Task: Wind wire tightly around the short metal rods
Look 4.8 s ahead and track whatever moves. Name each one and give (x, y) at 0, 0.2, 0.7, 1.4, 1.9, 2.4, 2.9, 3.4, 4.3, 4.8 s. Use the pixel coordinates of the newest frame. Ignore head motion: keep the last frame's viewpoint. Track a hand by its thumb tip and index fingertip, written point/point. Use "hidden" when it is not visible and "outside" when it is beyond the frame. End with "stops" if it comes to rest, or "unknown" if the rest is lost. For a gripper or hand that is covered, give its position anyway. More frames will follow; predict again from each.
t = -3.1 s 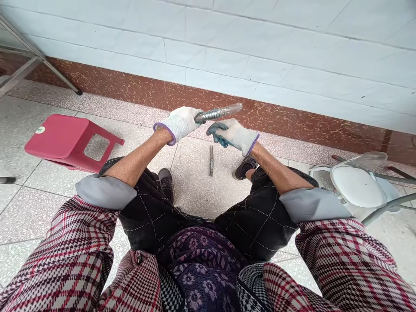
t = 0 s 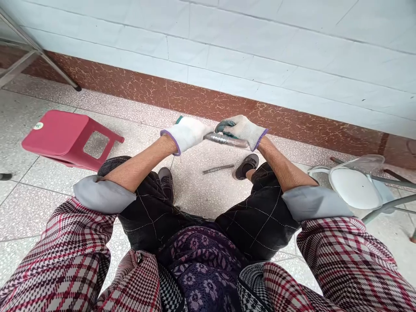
wire-wrapped metal rod: (216, 138) (211, 120) (205, 132) (205, 114) (205, 133) (211, 117) (200, 122) (214, 128) (212, 140) (204, 115)
thin dark metal rod with wire: (218, 169) (218, 169) (221, 172) (218, 173) (216, 174) (212, 174) (213, 180) (207, 182) (199, 180) (196, 180)
left hand: (200, 135)/(205, 136) (196, 123)/(201, 121) (188, 131)/(191, 132) (193, 120)/(195, 118) (192, 133)/(195, 133) (197, 121)/(201, 118) (188, 125)/(189, 124) (199, 128)/(205, 128) (199, 137)/(202, 138) (192, 120)/(194, 117)
right hand: (219, 131)/(216, 134) (209, 135)/(208, 138) (215, 135)/(213, 139) (206, 137)/(206, 140) (230, 124)/(223, 127) (210, 135)/(208, 137) (214, 137)/(210, 139) (214, 130)/(215, 135) (229, 122)/(223, 123) (200, 141)/(203, 146)

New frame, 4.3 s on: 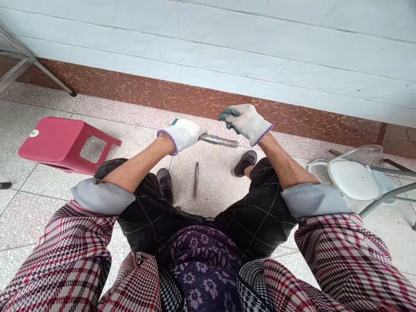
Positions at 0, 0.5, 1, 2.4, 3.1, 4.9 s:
wire-wrapped metal rod: (208, 139) (199, 114) (201, 136) (203, 119) (240, 111) (225, 111)
thin dark metal rod with wire: (196, 179) (193, 180) (195, 177) (203, 178) (210, 178) hidden
left hand: (195, 136)/(198, 137) (186, 120)/(188, 117) (187, 134)/(191, 134) (189, 122)/(191, 121) (227, 115)/(228, 115) (213, 117)/(213, 118)
right hand: (223, 120)/(218, 121) (195, 140)/(199, 145) (221, 124)/(216, 125) (212, 138)/(213, 141) (234, 132)/(232, 131) unknown

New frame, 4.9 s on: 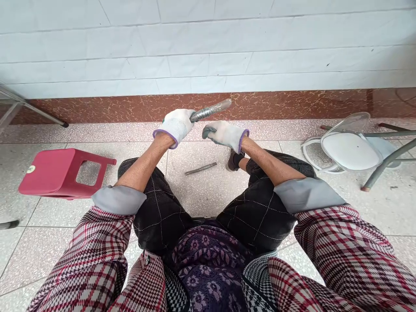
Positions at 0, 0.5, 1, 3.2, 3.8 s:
wire-wrapped metal rod: (202, 114) (201, 142) (201, 128) (188, 118) (198, 141)
left hand: (192, 121)/(193, 122) (186, 139)/(191, 142) (191, 132)/(193, 134) (176, 122)/(179, 123) (185, 137)/(189, 139)

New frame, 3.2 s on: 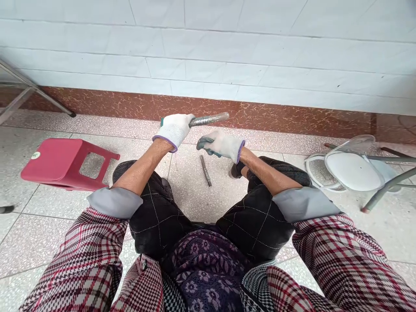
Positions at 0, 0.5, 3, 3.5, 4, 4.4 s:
wire-wrapped metal rod: (200, 121) (207, 145) (208, 141) (204, 124) (204, 134) (207, 141)
left hand: (188, 123)/(190, 125) (195, 139)/(198, 142) (196, 137)/(199, 139) (190, 128)/(194, 127) (191, 132)/(194, 134) (195, 139)/(200, 141)
right hand: (198, 144)/(200, 146) (222, 124)/(217, 126) (221, 128)/(215, 131) (200, 142)/(200, 145) (216, 130)/(212, 133) (215, 127)/(213, 129)

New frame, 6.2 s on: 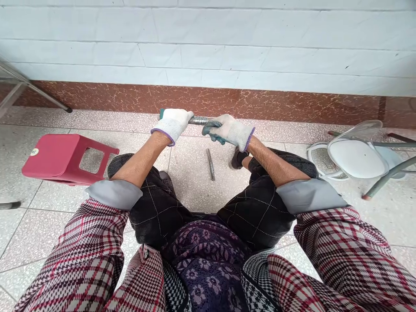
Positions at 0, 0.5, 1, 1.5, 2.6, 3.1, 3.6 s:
wire-wrapped metal rod: (198, 120) (201, 126) (203, 126) (189, 117) (199, 122) (199, 103) (193, 117)
left hand: (185, 120)/(188, 121) (187, 125)/(191, 125) (192, 126)/(197, 127) (177, 120)/(180, 121) (189, 121)/(195, 120) (208, 130)/(208, 124) (199, 100)/(205, 112)
right hand: (203, 133)/(203, 135) (210, 120)/(208, 123) (204, 127)/(206, 130) (196, 136)/(197, 135) unknown

